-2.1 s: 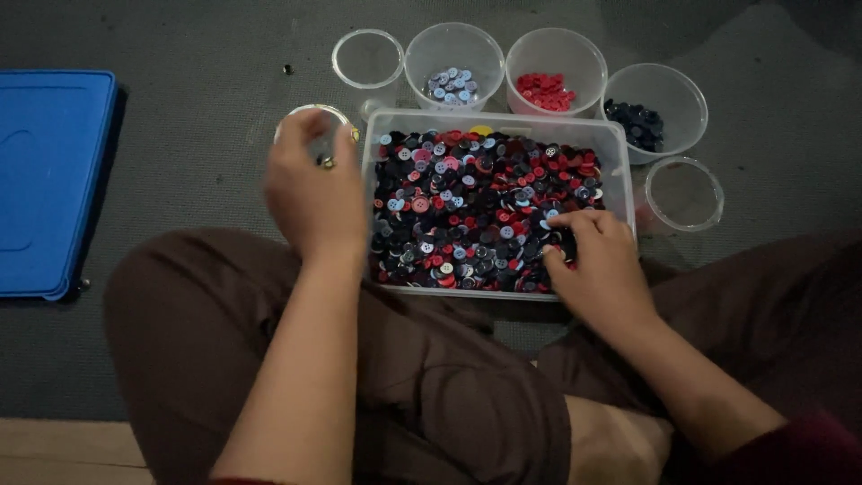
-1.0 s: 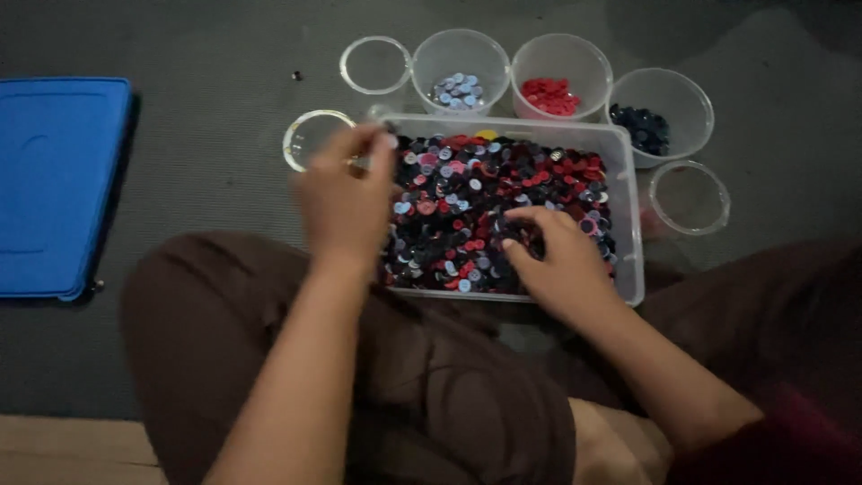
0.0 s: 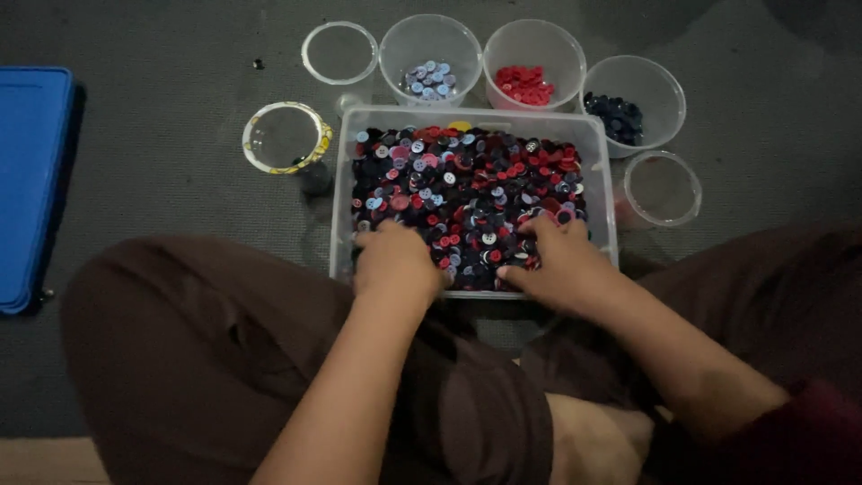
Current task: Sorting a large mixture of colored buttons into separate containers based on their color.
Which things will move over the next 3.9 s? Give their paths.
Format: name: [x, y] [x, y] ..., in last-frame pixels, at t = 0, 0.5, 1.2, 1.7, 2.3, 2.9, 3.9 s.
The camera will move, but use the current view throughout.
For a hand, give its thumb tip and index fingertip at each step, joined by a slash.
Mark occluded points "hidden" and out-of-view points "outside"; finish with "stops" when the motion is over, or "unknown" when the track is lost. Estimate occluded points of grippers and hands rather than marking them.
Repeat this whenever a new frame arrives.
small dark button: hidden hidden hidden hidden [437, 210] [305, 129] hidden
left hand: [439, 280]/[381, 236] [465, 236]/[466, 205] [421, 222]/[413, 211] [334, 139]/[316, 139] [435, 226]/[436, 210] [315, 141]/[306, 128] [431, 171]/[420, 165]
right hand: [509, 273]/[522, 236] [468, 229]/[484, 193] [517, 235]/[516, 233] [515, 238]/[512, 239] [510, 244]/[508, 241] [514, 243]/[511, 239] [517, 248]/[514, 242]

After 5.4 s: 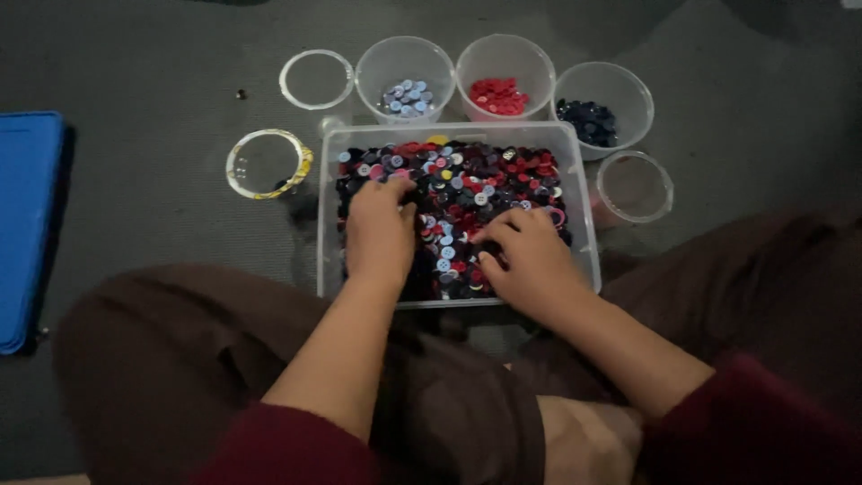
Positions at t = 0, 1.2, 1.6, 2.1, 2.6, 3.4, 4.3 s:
left hand: [411, 210]/[412, 194] [451, 228]/[408, 175] [499, 260]/[506, 227] [379, 190]/[361, 163] [376, 177]/[371, 173] [370, 174]/[372, 173] [405, 184]/[395, 181]
right hand: [482, 259]/[481, 243] [533, 251]/[524, 222] [533, 248]/[529, 221] [533, 248]/[526, 218] [520, 251]/[511, 220] [463, 253]/[451, 239] [470, 250]/[464, 237]

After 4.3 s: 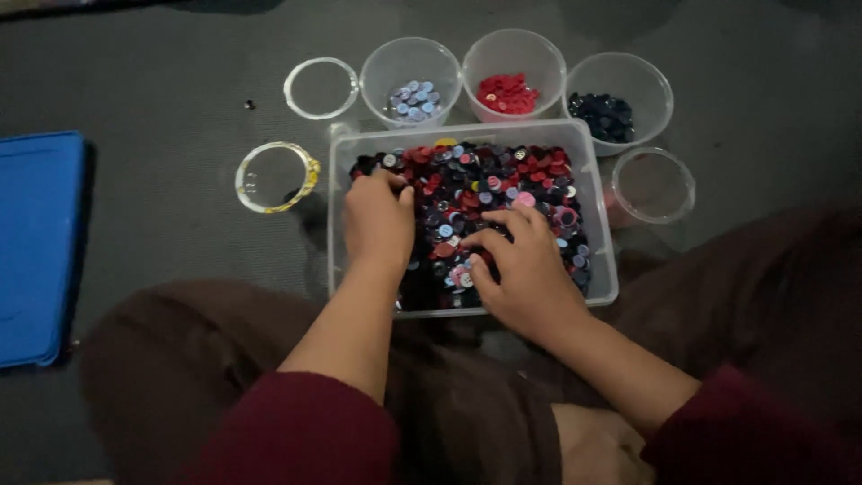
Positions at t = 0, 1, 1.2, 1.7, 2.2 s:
small dark button: hidden hidden [415, 209] [310, 167] hidden
left hand: [407, 192]/[397, 188] [411, 222]/[407, 210] [407, 221]/[406, 213] [314, 171]/[331, 183] [374, 170]/[369, 168]
right hand: [474, 260]/[468, 246] [476, 259]/[468, 249] [476, 262]/[468, 251] [503, 255]/[506, 219] [478, 269]/[491, 219]

